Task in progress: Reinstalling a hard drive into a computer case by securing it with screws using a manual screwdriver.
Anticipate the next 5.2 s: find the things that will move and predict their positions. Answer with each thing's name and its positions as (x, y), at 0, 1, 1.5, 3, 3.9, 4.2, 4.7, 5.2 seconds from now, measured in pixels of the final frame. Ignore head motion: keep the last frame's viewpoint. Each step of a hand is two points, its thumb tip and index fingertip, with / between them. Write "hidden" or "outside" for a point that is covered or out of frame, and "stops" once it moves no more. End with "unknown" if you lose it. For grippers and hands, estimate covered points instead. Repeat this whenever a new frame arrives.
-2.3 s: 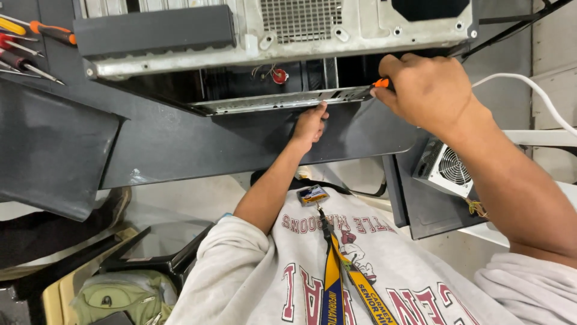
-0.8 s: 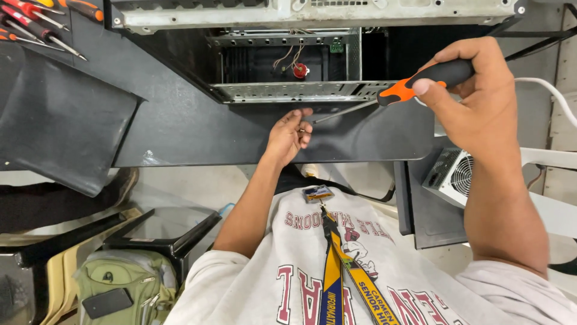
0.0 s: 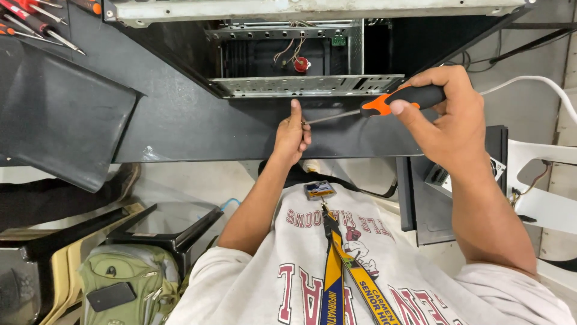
orange and black screwdriver: (379, 106) (340, 73) (321, 66) (323, 73) (307, 80) (309, 77) (302, 79) (298, 78)
left hand: (295, 100)/(306, 128) (283, 96)/(298, 110) (289, 92)/(287, 112) (288, 91)/(285, 110) (287, 91)/(285, 112) (288, 91)/(285, 110) (287, 90)/(287, 110) (286, 91)/(292, 108)
right hand: (395, 103)/(418, 84) (353, 78)/(352, 47) (335, 69)/(327, 42) (320, 75)/(332, 55) (332, 81)/(306, 69) (331, 84)/(317, 62) (302, 82)/(306, 55) (297, 68)/(299, 45)

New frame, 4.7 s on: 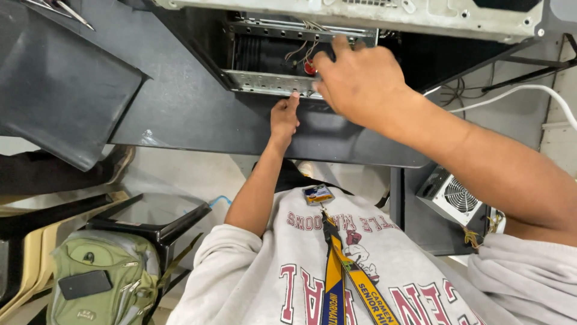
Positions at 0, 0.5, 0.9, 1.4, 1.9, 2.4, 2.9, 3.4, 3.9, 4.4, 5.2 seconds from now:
orange and black screwdriver: (317, 81) (315, 80) (320, 84) (318, 90) (316, 88) (316, 93) (316, 92) (323, 59) (317, 62) (320, 56) (315, 65)
right hand: (317, 85)/(324, 59) (315, 70)/(319, 49) (337, 84)/(310, 67) (331, 104)/(315, 69) (320, 76)/(320, 58) (321, 81)/(313, 67) (331, 89)/(311, 71) (316, 82)/(318, 70) (329, 89)/(320, 71) (328, 79)/(309, 63) (323, 84)/(318, 71)

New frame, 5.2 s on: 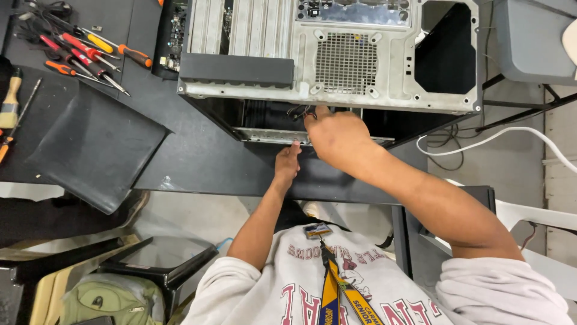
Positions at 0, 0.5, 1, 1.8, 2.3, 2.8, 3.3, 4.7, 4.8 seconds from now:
orange and black screwdriver: (311, 117) hidden hidden (317, 129) (315, 132) (319, 130) (316, 132) (312, 129) (311, 127)
right hand: (319, 133)/(314, 122) (311, 124)/(322, 120) (315, 127)/(322, 119) (324, 132)/(317, 123) (323, 134)/(313, 121) (328, 130)/(318, 115) (325, 137)/(312, 122) (312, 137)/(309, 118) (310, 135)/(311, 116)

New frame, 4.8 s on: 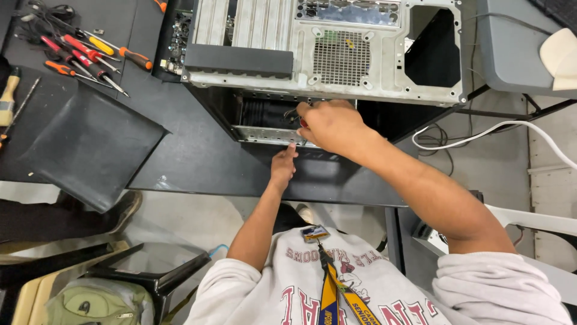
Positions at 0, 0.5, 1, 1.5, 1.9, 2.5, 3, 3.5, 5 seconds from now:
orange and black screwdriver: (305, 126) (317, 118) (314, 125) (325, 138) (330, 136) (309, 133) (278, 119) (258, 121) (252, 123)
left hand: (292, 145)/(297, 156) (289, 168)/(293, 158) (291, 166)/(292, 161) (279, 159)/(283, 159) (275, 152)/(280, 155) (268, 149)/(274, 155) (255, 145)/(270, 148) (255, 150)/(231, 130) (258, 145)/(243, 129)
right hand: (304, 133)/(305, 116) (314, 127)/(313, 108) (310, 137)/(310, 113) (323, 139)/(329, 116) (330, 139)/(338, 118) (308, 144)/(316, 114) (277, 128)/(281, 91) (261, 126)/(260, 99) (255, 128)/(259, 116)

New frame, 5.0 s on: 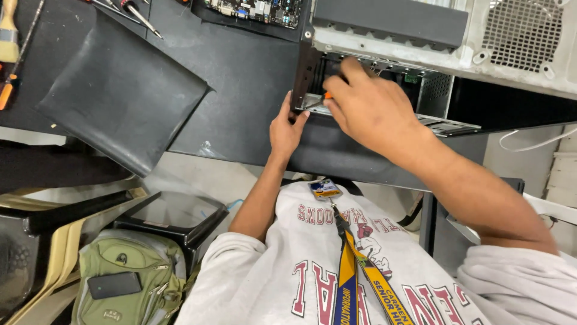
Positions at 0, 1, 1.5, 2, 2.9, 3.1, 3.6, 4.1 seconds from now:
left hand: (306, 113)/(289, 91) (303, 108)/(297, 95) (303, 108)/(292, 91) (305, 108)/(288, 92) (293, 110)/(288, 92) stops
right hand: (329, 103)/(337, 89) (305, 94)/(309, 84) (318, 83)/(317, 86) (319, 89)/(309, 76) (312, 109)/(306, 75) (321, 89)/(317, 74) (320, 100)/(312, 75) (336, 108)/(319, 87)

